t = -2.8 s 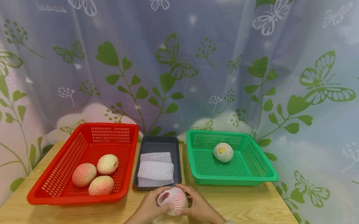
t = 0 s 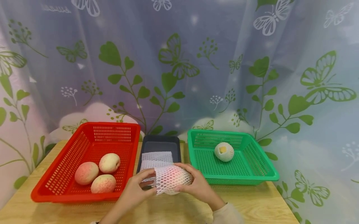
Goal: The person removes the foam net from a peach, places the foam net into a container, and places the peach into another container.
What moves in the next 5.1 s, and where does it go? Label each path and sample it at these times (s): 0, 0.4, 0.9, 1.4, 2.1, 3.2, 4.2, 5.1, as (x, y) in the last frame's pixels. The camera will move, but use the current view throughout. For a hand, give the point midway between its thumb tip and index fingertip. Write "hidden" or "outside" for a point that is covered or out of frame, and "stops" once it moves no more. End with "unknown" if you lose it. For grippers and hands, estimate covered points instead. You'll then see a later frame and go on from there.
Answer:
pink and yellow peach: (174, 179) (173, 179) (172, 180) (165, 181) (163, 182) (140, 174) (91, 174) (73, 184)
white foam net: (172, 179) (172, 179) (172, 180) (169, 183) (168, 183) (171, 172) (167, 155) (167, 144)
left hand: (159, 176) (161, 175) (164, 175) (164, 178) (164, 179) (141, 168) (97, 169) (81, 177)
right hand: (175, 171) (176, 170) (176, 172) (178, 175) (179, 174) (181, 165) (177, 149) (176, 141)

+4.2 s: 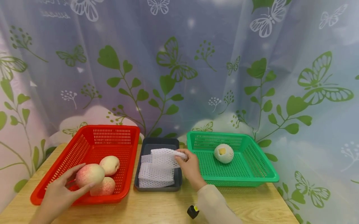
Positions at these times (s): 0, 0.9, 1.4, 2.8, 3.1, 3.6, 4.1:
pink and yellow peach: (90, 177) (72, 186) (80, 187) stops
white foam net: (166, 157) (166, 146) (159, 146) (154, 157) stops
left hand: (96, 171) (80, 179) (86, 179) (86, 179) (86, 179) (86, 178) (86, 171)
right hand: (176, 151) (175, 143) (169, 143) (159, 159) (159, 158) (160, 157) (164, 144)

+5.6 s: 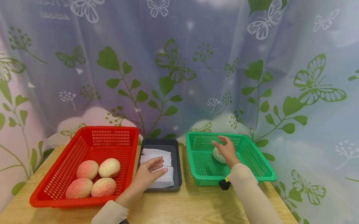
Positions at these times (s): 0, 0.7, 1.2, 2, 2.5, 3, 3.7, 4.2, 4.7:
pink and yellow peach: (221, 154) (221, 154) (222, 153) (221, 155) (218, 157) (215, 157) (214, 157) (216, 156) (213, 149)
white foam net: (220, 156) (220, 156) (221, 155) (220, 155) (215, 160) (213, 160) (213, 160) (214, 159) (211, 152)
left hand: (166, 161) (191, 172) stops
right hand: (214, 137) (223, 139) (221, 144) (219, 149) (218, 152) (213, 152) (213, 153) (214, 151) (211, 145)

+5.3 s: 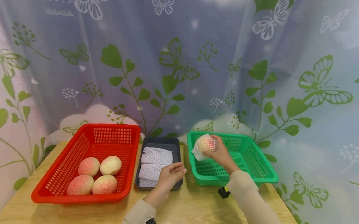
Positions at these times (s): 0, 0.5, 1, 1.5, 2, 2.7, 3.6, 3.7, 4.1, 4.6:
pink and yellow peach: (206, 145) (204, 143) (193, 148) (182, 159) (173, 174) (167, 195) (165, 199) stops
white foam net: (204, 147) (202, 145) (190, 150) (180, 161) (171, 175) (165, 196) (164, 200) stops
left hand: (184, 164) (178, 161) (174, 161) (166, 166) (163, 172) (159, 187) (159, 191) stops
right hand: (205, 141) (203, 140) (192, 145) (183, 155) (175, 169) (172, 186) (170, 191) stops

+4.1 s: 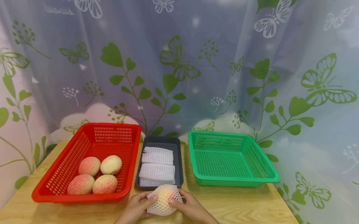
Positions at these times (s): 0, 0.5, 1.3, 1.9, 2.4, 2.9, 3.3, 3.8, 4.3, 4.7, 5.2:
left hand: (158, 191) (157, 190) (155, 186) (154, 181) (133, 177) (125, 176) (128, 175) (149, 183) (161, 189) (161, 193) (162, 194)
right hand: (171, 190) (171, 190) (176, 187) (188, 178) (202, 177) (206, 177) (204, 177) (191, 178) (179, 184) (170, 188) (167, 190)

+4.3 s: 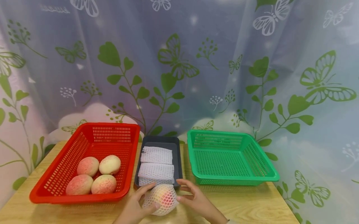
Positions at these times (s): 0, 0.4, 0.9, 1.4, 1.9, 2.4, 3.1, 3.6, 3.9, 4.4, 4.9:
pink and yellow peach: (162, 199) (161, 199) (162, 199) (166, 195) (174, 182) (181, 173) (180, 175) (179, 177) (177, 178) (174, 178) (167, 182)
white foam net: (160, 200) (160, 200) (161, 199) (164, 196) (172, 183) (178, 174) (177, 176) (176, 177) (175, 178) (173, 180) (169, 184)
left hand: (160, 189) (161, 193) (161, 193) (164, 191) (167, 179) (156, 170) (162, 176) (165, 176) (167, 175) (161, 177) (164, 178)
right hand: (178, 184) (169, 187) (166, 189) (169, 186) (176, 175) (184, 166) (184, 168) (182, 170) (180, 172) (180, 172) (177, 175)

